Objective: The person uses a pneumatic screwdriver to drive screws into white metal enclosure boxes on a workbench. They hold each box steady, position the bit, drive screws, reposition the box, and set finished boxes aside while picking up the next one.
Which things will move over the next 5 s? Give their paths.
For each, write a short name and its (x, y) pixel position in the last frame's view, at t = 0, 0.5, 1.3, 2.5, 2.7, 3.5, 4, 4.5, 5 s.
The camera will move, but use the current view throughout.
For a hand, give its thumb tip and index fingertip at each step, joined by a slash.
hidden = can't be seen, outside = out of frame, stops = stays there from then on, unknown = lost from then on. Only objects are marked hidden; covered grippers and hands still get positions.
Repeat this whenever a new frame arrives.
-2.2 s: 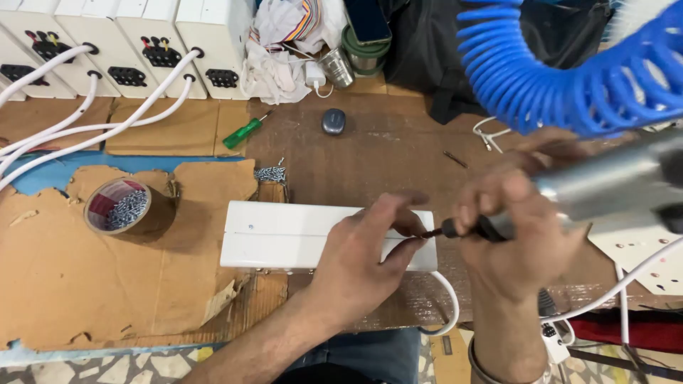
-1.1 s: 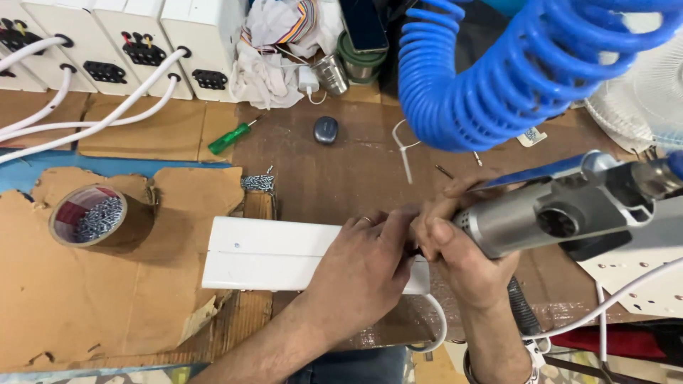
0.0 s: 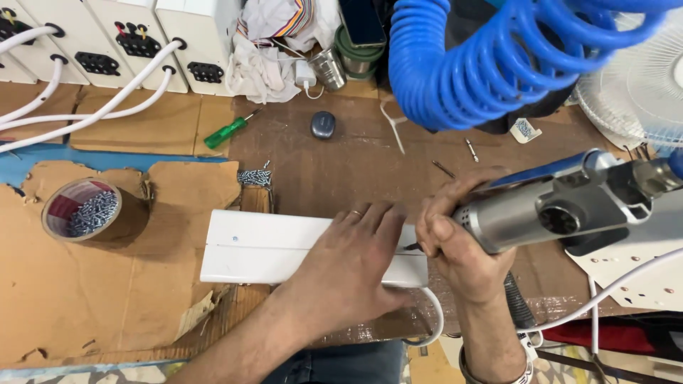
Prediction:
silver pneumatic screwdriver with blue coiled hose: (539, 215) (535, 209) (605, 201) (444, 239) stops
white metal enclosure box with cable: (315, 251) (316, 251) (320, 270) (318, 323) (334, 327) (313, 307) outside outside outside
left hand: (406, 293)/(398, 216) (395, 293)/(389, 245) (371, 302)/(363, 225) (232, 323)/(211, 311) (259, 365)/(236, 288) (300, 351)/(317, 309) outside/(474, 380) (342, 373)/(347, 350) (343, 383)/(340, 355)
right hand: (436, 227)/(458, 188) (433, 221)/(455, 181) (535, 198)/(562, 173) (407, 320)/(405, 327) (395, 371)/(410, 299) outside/(415, 370) outside outside outside

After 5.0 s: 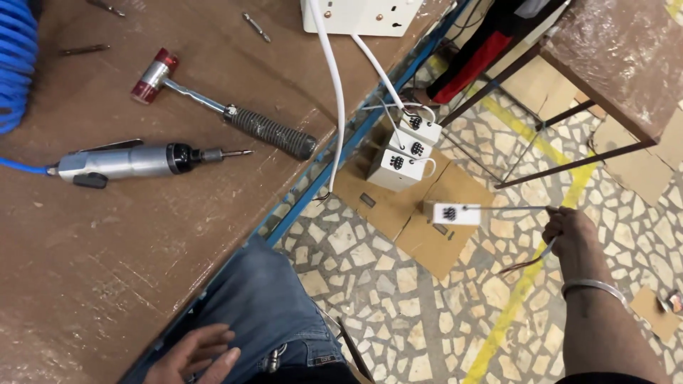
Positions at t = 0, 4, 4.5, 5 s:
right hand: (562, 205)/(550, 206) (133, 267)/(135, 255) outside (38, 326)/(62, 310)

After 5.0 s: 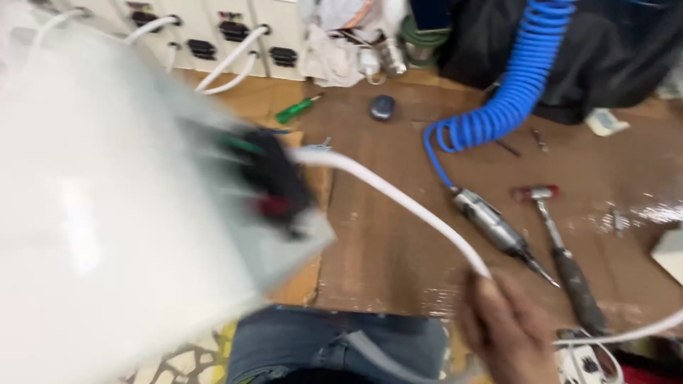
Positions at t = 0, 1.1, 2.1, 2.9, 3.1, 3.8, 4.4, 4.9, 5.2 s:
silver pneumatic screwdriver with blue coiled hose: (493, 226) (493, 226) (493, 226) (493, 226) (486, 223) (438, 206) (358, 205) (358, 203) (307, 196)
white metal enclosure box with cable: (133, 203) (390, 225) (390, 224) (400, 224) stops
small silver screw: hidden hidden hidden hidden hidden (261, 208) (296, 240) (294, 242) (290, 242)
left hand: (154, 354)/(161, 229) (258, 175)/(298, 175) (261, 177)/(299, 175) (140, 159)/(148, 155) (199, 177)/(200, 168) (251, 213)/(249, 200) (277, 246)/(292, 236) (284, 251)/(293, 242) (292, 249)/(287, 230)
right hand: (483, 290)/(466, 283) (548, 215)/(481, 204) (524, 205)/(474, 200) (520, 264)/(510, 231) unknown

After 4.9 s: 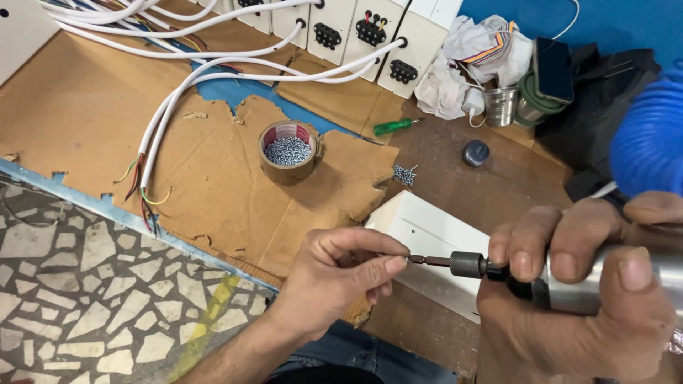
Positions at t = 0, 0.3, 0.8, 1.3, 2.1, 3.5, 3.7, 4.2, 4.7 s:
silver pneumatic screwdriver with blue coiled hose: (592, 281) (576, 263) (527, 190) (472, 162) (418, 144) (574, 158) (598, 195) (644, 206) (632, 206)
white metal enclosure box with cable: (459, 254) (459, 254) (459, 254) (467, 259) (457, 252) (461, 253) (477, 257) (484, 268) (468, 260)
small silver screw: (407, 258) (415, 261) (407, 218) (396, 209) (407, 218) hidden hidden hidden hidden
left hand: (396, 264)/(402, 256) (412, 267)/(417, 248) (412, 227)/(390, 173) (420, 231)/(413, 189) (416, 221)/(400, 209) (409, 230)/(410, 222) (416, 231)/(416, 223) (434, 228)/(423, 204) (419, 144)/(417, 139)
right hand: (658, 271)/(625, 235) (621, 269)/(603, 215) (501, 193)/(533, 157) (474, 198)/(509, 157) (446, 185)/(493, 143) (583, 150)/(579, 135) (605, 179)/(589, 172) (583, 191)/(576, 169) (579, 184)/(568, 168)

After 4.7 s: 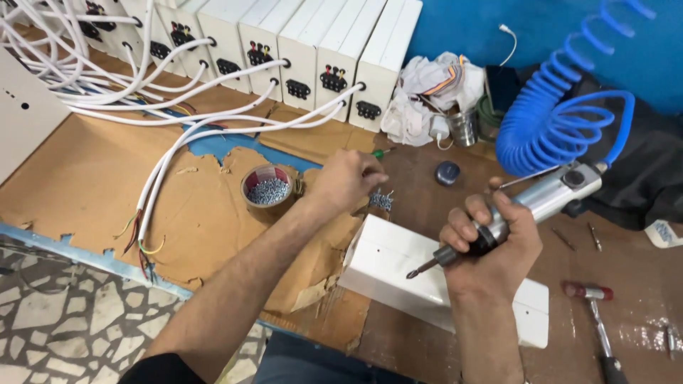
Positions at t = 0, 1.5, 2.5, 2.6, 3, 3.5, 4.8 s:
silver pneumatic screwdriver with blue coiled hose: (523, 211) (534, 220) (522, 232) (522, 231) (515, 243) (473, 209) (448, 203)
small silver screw: hidden (329, 237) (373, 267) (375, 265) (372, 271) (363, 245) (369, 248)
left hand: (379, 178)/(377, 173) (322, 239)/(322, 230) (368, 280)/(373, 269) (369, 278)/(373, 268) (374, 280)/(368, 240) (374, 256)/(347, 207) (379, 257)/(350, 216)
right hand: (504, 197)/(496, 184) (510, 204)/(507, 181) (504, 217)/(504, 191) (501, 216)/(501, 192) (486, 237)/(498, 204) (407, 205)/(438, 177) (370, 223)/(392, 186)

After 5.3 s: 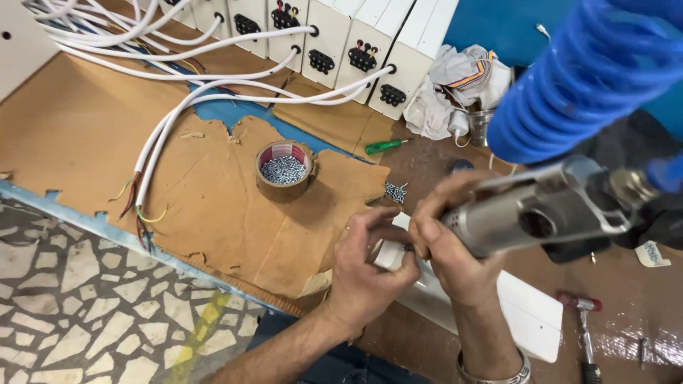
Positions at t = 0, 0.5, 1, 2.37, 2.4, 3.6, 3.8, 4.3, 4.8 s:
silver pneumatic screwdriver with blue coiled hose: (523, 217) (661, 313) outside outside outside outside outside outside outside
small silver screw: hidden hidden hidden (555, 358) (557, 360) (592, 331) (569, 293) (513, 275) (614, 340)
left hand: (411, 254)/(388, 211) (300, 161)/(297, 154) (293, 165)/(304, 162) (549, 357)/(555, 353) (550, 357)/(556, 353) (579, 335)/(583, 327) (553, 303)/(558, 287) (505, 284)/(511, 265) (605, 342)/(633, 305)
right hand: (425, 223)/(452, 187) outside outside outside outside outside outside outside outside

